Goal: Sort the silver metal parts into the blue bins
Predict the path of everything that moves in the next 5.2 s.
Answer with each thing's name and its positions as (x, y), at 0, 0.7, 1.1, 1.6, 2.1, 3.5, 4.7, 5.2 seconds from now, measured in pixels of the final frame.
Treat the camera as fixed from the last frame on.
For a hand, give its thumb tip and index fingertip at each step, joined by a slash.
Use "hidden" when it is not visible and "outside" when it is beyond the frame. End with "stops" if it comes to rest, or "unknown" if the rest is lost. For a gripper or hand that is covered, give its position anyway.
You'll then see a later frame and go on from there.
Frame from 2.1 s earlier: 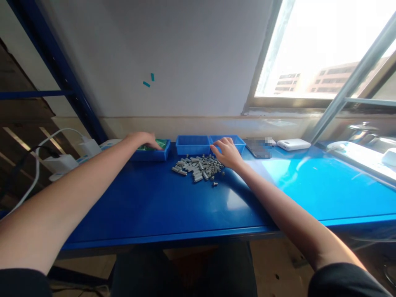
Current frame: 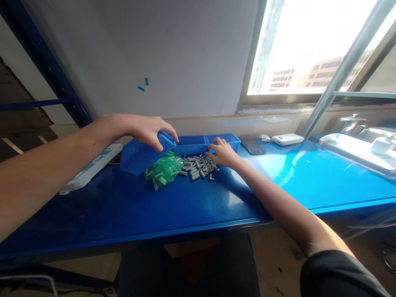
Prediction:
blue plastic bin: (144, 153) (157, 144) (154, 144) (149, 150) stops
left hand: (163, 138)/(167, 128) (149, 152)/(148, 143) (170, 148)/(171, 141) (173, 152)/(171, 144) (173, 154)/(171, 144) (192, 164)/(192, 156) (192, 164)/(194, 161) (192, 161)/(193, 156)
right hand: (206, 153)/(208, 150) (207, 154)/(206, 145) (199, 153)/(202, 142) (201, 154)/(202, 147) (201, 154)/(203, 146) (192, 159)/(197, 165) (199, 169)/(196, 167) (191, 158)/(195, 158)

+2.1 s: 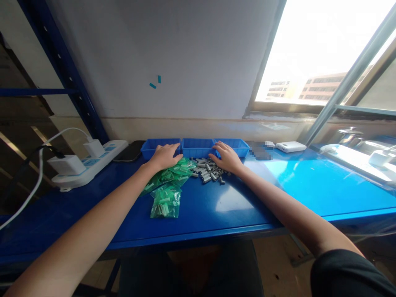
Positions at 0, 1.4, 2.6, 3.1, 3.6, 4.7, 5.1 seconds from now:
small green bag of parts: hidden hidden hidden (198, 163) (201, 154) (154, 132) hidden
left hand: (182, 155)/(179, 144) (204, 165)/(203, 157) (202, 165)/(203, 163) (204, 163)/(204, 157) (199, 156)/(200, 153) (153, 132)/(154, 129) (181, 159)/(184, 157)
right hand: (210, 156)/(211, 148) (203, 160)/(207, 167) (210, 171)/(207, 169) (204, 159)/(207, 160) (206, 153)/(206, 151) (204, 161)/(205, 158) (204, 164)/(204, 160)

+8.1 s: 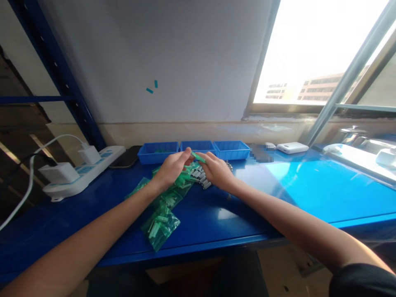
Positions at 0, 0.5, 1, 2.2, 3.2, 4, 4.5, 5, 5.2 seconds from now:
small green bag of parts: (197, 157) (163, 147) hidden hidden hidden hidden hidden hidden hidden
small green bag of parts: hidden hidden hidden hidden hidden hidden hidden (167, 148) (162, 134)
left hand: (192, 152)/(196, 162) (156, 149)/(160, 143) (173, 155)/(172, 146) (172, 149)/(175, 147) (245, 192)/(238, 184) (280, 257)/(266, 234) unknown
right hand: (202, 163)/(194, 156) (195, 173)/(191, 166) (193, 175)/(190, 162) (181, 140)/(179, 154) unknown

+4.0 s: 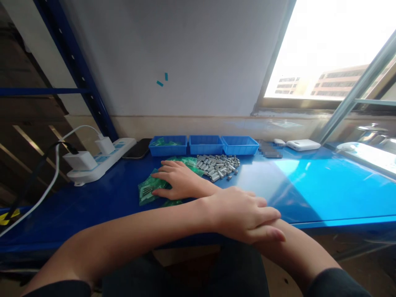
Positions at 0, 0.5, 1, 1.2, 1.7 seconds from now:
small green bag of parts: hidden hidden (176, 140) (172, 126) hidden

